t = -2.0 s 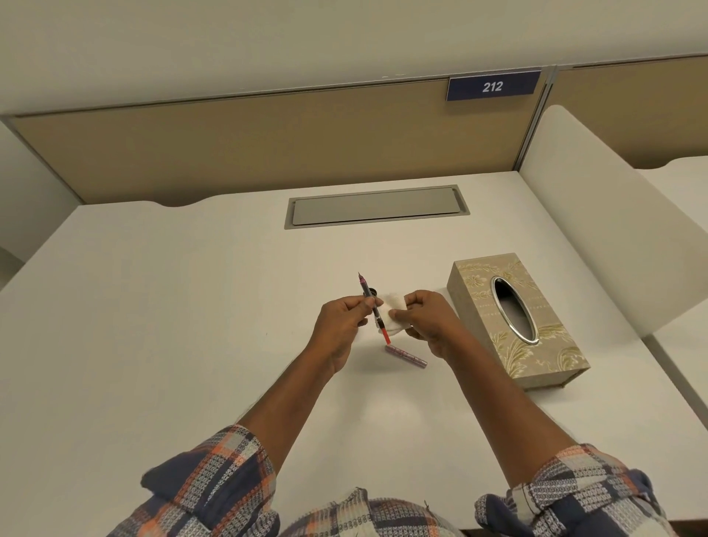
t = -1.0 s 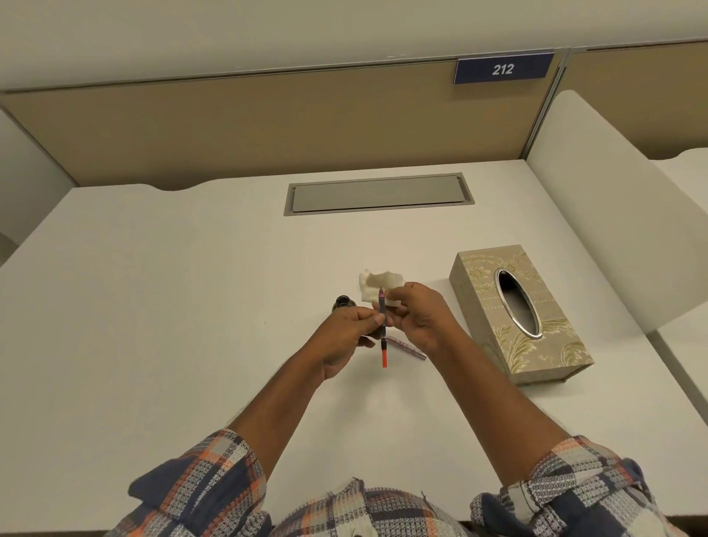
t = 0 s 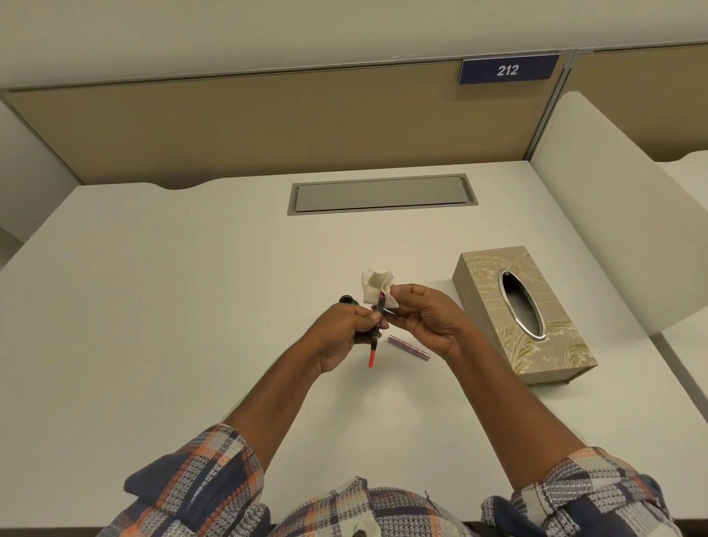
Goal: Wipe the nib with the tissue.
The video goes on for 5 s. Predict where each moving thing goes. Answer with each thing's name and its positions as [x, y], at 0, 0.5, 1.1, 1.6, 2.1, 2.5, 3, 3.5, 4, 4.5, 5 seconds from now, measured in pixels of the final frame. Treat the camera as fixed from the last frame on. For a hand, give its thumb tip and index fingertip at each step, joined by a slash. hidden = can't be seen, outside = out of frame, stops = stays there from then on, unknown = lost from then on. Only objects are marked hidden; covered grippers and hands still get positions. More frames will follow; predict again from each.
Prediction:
crumpled white tissue: [378, 287] [375, 289] [375, 290] [376, 291] [379, 290] [396, 289] [385, 293] stops

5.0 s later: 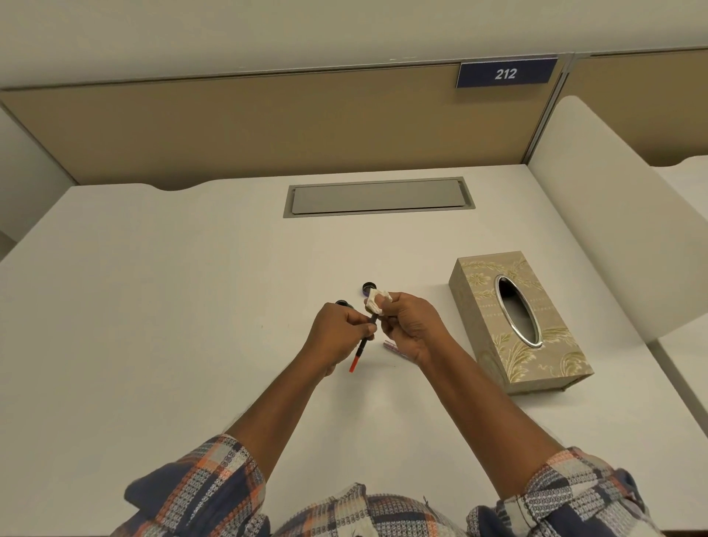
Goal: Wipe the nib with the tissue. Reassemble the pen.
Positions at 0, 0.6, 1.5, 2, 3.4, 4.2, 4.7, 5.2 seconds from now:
fountain pen nib section with red converter: [366, 335] [365, 338] [366, 318] [371, 313] [347, 312] [335, 303] [331, 298] [337, 301]
silver-pink pen barrel: [397, 351] [397, 351] [397, 351] [397, 351] [397, 351] [397, 341] [383, 342] [379, 342]
crumpled white tissue: [376, 300] [376, 300] [381, 298] [380, 299] [351, 305] [337, 294] [330, 291] [340, 293]
left hand: [371, 327]/[374, 329] [368, 331]/[376, 333] [366, 313]/[376, 311] [370, 308]/[379, 302] [345, 305]/[351, 303] [329, 296]/[334, 293] [325, 293]/[330, 291] [334, 296]/[340, 293]
right hand: [374, 301]/[373, 298] [372, 302]/[372, 299] [376, 297]/[381, 297] [371, 297]/[377, 301] [408, 341]/[411, 332] [412, 345]/[412, 346] [401, 341]/[402, 341] [396, 336]/[392, 332]

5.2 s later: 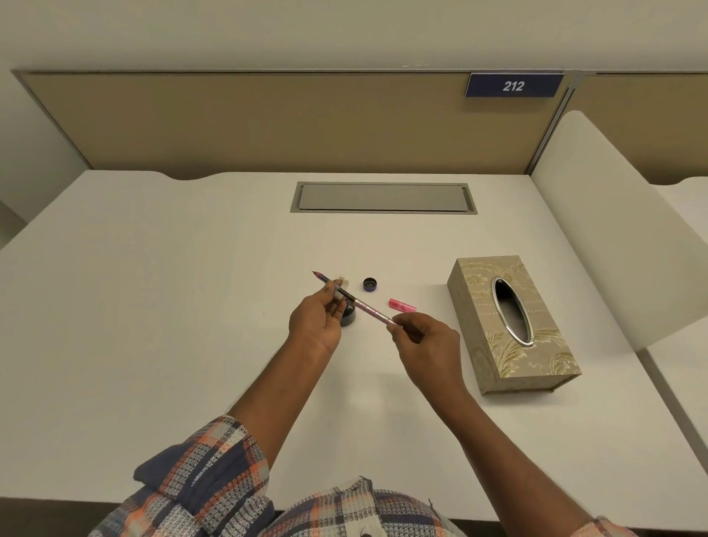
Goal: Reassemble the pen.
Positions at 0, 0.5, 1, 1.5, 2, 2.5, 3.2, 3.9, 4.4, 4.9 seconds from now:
left hand: [336, 285]/[342, 282] [339, 278]/[347, 282] [344, 279]/[352, 280] [341, 277]/[349, 278] [340, 279]/[349, 279] [342, 281]/[349, 281] [340, 282]/[348, 283] [344, 285]/[352, 286] stops
right hand: [394, 326]/[390, 322] [390, 319]/[386, 312] [393, 306]/[384, 313] [393, 302]/[378, 323] [389, 305]/[378, 320] [386, 306]/[380, 316] [382, 319]/[384, 320] [387, 313]/[378, 329] [388, 313]/[375, 334] [376, 321]/[374, 324]

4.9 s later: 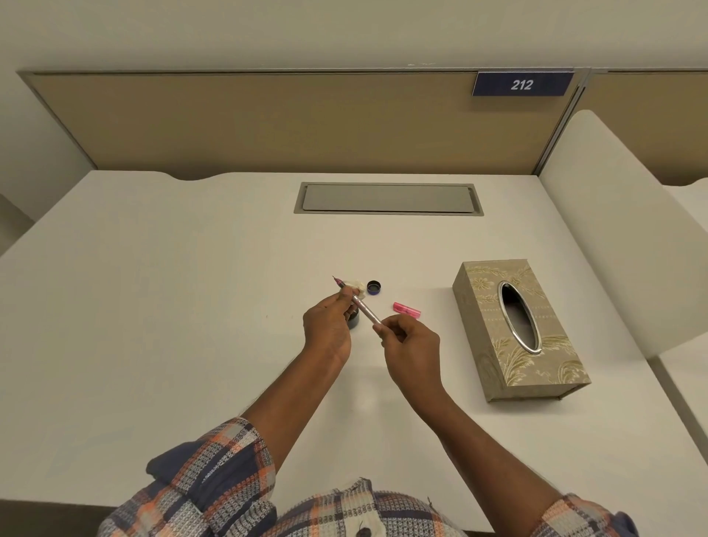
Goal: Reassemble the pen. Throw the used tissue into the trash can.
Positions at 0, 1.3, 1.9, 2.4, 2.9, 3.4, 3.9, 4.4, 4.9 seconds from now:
fountain pen nib section with red converter: [348, 291] [357, 297] [387, 321] [384, 325] stops
silver-pink pen barrel: [372, 316] [373, 324] [399, 341] [397, 347] stops
crumpled white tissue: [356, 287] [367, 301] [312, 304] [287, 319] [280, 325] [275, 334] [290, 345] [290, 374] [181, 407]
left hand: [353, 289]/[359, 292] [363, 298]/[365, 299] [313, 311]/[312, 304] [291, 329]/[267, 332] [284, 335]/[262, 335] [276, 342]/[256, 344] [293, 355]/[283, 351] [293, 378]/[295, 376] [168, 411]/[181, 420]
right hand: [379, 327]/[378, 330] [371, 327]/[371, 323] [399, 344]/[397, 341] [395, 352]/[394, 348] [393, 351]/[398, 348] [386, 350]/[401, 345] [361, 357]/[364, 350] [302, 369]/[298, 372] [182, 402]/[179, 412]

